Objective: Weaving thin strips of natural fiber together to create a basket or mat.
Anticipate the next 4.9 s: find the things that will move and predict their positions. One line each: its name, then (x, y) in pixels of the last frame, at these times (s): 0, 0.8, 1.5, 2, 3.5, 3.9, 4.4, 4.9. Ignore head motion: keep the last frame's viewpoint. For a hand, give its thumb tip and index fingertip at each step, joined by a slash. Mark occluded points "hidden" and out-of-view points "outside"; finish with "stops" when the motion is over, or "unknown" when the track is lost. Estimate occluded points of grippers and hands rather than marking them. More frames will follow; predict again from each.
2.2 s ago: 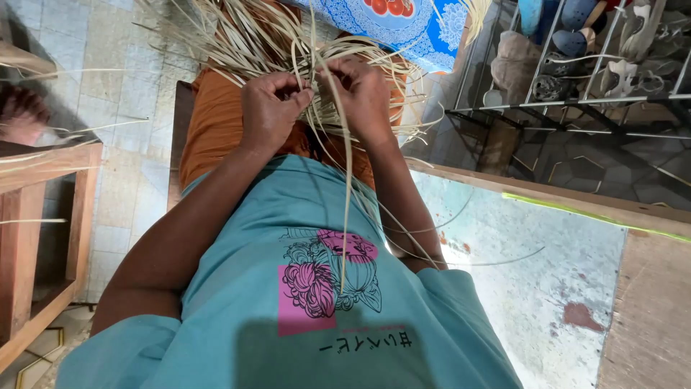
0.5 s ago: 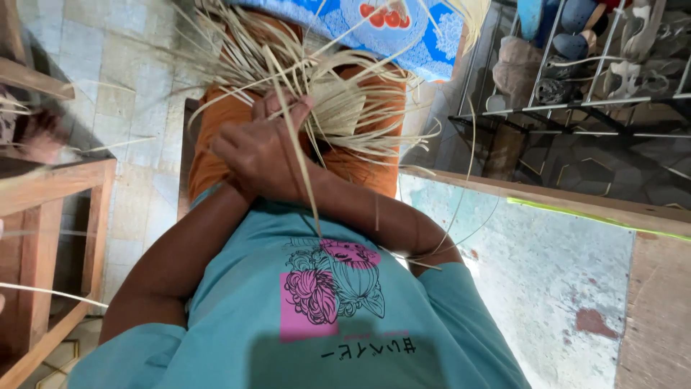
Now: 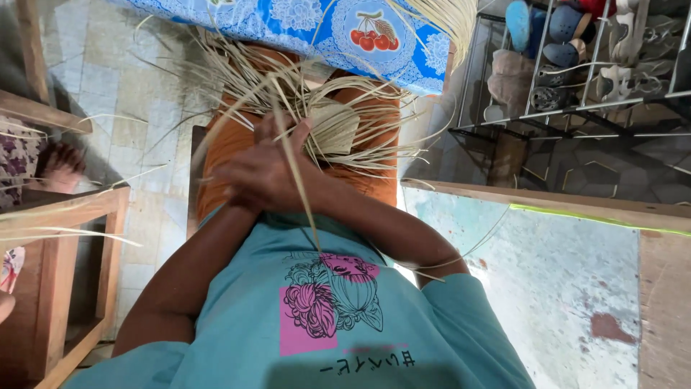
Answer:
partly woven fiber basket with loose strips: (324, 122) (315, 117) (303, 125) (303, 125) (308, 132) (306, 129) stops
left hand: (313, 132)/(290, 119) (298, 125)/(281, 149) (270, 152)/(268, 178) (203, 159)/(204, 174) (292, 134)/(289, 135) (289, 134)/(285, 133) (290, 139)/(288, 142) (291, 148)/(290, 148)
right hand: (226, 185)/(227, 171) (316, 127)/(318, 112) (313, 128)/(315, 111) (311, 129)/(313, 115) (307, 128)/(318, 131) (308, 132)/(314, 127) (309, 159)/(300, 160) (283, 133)/(294, 128)

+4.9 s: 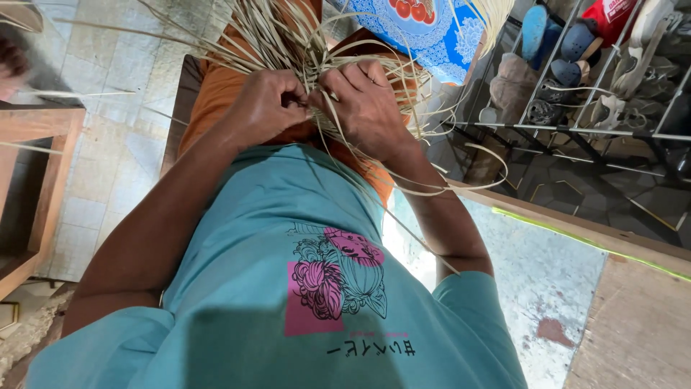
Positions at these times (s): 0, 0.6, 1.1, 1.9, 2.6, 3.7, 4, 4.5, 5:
left hand: (305, 110)/(305, 109) (314, 105)/(309, 103) (308, 96)/(304, 105) (306, 96)/(300, 105) (310, 97)/(310, 101) (317, 103)/(316, 104) (311, 96)/(310, 106) (312, 104)/(309, 114) (319, 95)/(318, 95)
right hand: (308, 91)/(322, 89) (326, 88)/(337, 93) (416, 66)/(424, 66) (308, 83)/(316, 85) (318, 128)/(315, 125) (329, 89)/(322, 94) (343, 84)/(339, 78) (323, 63)/(325, 64) (318, 86)/(322, 85)

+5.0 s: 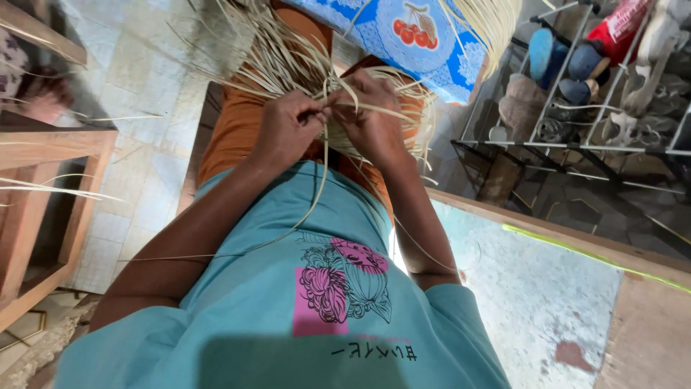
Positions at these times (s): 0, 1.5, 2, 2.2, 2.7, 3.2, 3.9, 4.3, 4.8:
left hand: (327, 114)/(327, 114) (326, 111)/(322, 121) (325, 116)/(323, 121) (326, 115)/(320, 122) (324, 118)/(307, 128) (319, 111)/(317, 120) (319, 56)/(313, 52) (278, 47)/(279, 55) (334, 112)/(317, 111)
right hand: (327, 106)/(330, 105) (339, 105)/(337, 112) (337, 114)/(338, 108) (339, 116)/(343, 114) (333, 93)/(338, 93) (330, 144)/(341, 145) (313, 163)/(321, 158) (316, 164)/(330, 161) (407, 118)/(416, 120)

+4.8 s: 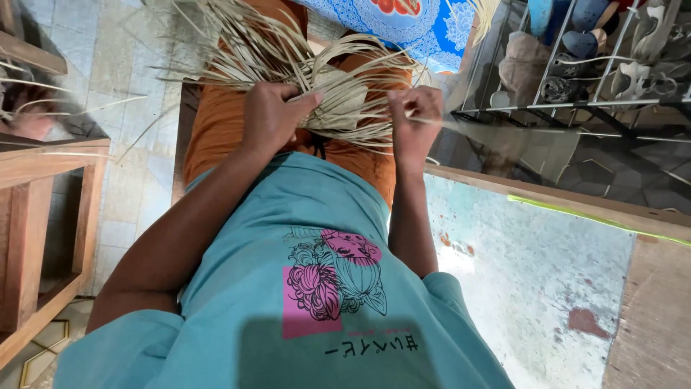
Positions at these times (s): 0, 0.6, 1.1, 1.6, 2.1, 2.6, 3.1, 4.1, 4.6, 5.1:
partly woven fiber basket with loose strips: (329, 95) (321, 95) (325, 94) (327, 91) (336, 90) (326, 94) (320, 103) (318, 112) (319, 98) (318, 101)
left hand: (313, 96)/(297, 96) (316, 84)/(311, 84) (316, 84)/(306, 76) (317, 73)/(311, 85) (320, 85)/(318, 80) (302, 93)/(298, 104) (258, 105)/(255, 128) (291, 119)/(288, 118) (297, 104)/(298, 102) (295, 107)/(290, 125)
right hand: (391, 94)/(401, 95) (321, 84)/(317, 75) (331, 83)/(313, 76) (315, 71)/(332, 82) (179, 159)/(189, 162) (208, 210)/(195, 206) (327, 136)/(341, 74) (311, 134)/(341, 88) (324, 122)/(356, 87) (310, 132)/(305, 131)

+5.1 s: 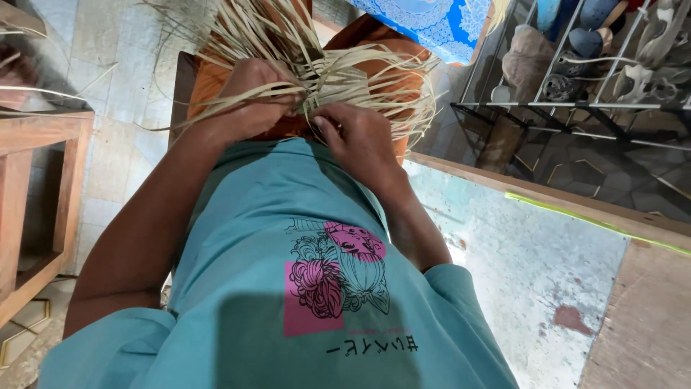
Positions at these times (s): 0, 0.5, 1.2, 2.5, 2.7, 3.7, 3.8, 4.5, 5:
left hand: (302, 92)/(295, 110) (300, 105)/(288, 112) (308, 102)/(304, 93) (303, 87)/(299, 99) (306, 86)/(295, 101) (299, 83)/(300, 90) (300, 83)/(301, 86) (306, 87)/(305, 95) (305, 89)/(305, 97)
right hand: (318, 119)/(313, 118) (297, 94)/(302, 93) (323, 87)/(331, 96) (306, 82)/(299, 77) (304, 79)/(304, 80) (342, 85)/(339, 96) (341, 88)/(334, 94) (315, 112)/(320, 125) (306, 62)/(308, 79)

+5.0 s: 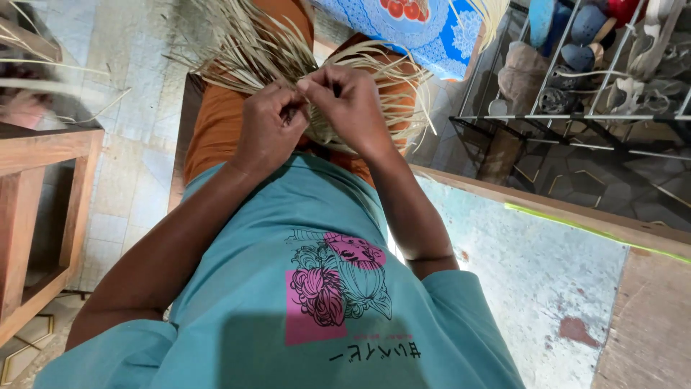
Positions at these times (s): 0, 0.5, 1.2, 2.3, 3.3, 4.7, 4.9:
left hand: (304, 107)/(303, 114) (292, 102)/(301, 102) (298, 100)/(300, 107) (307, 102)/(300, 115) (307, 104)/(294, 119) (312, 97)/(310, 91) (311, 97)/(310, 92)
right hand: (303, 82)/(305, 98) (311, 100)/(304, 96) (303, 83)/(311, 89) (317, 104)/(317, 107) (315, 83)/(309, 77) (332, 97)/(327, 93) (341, 91)/(324, 75)

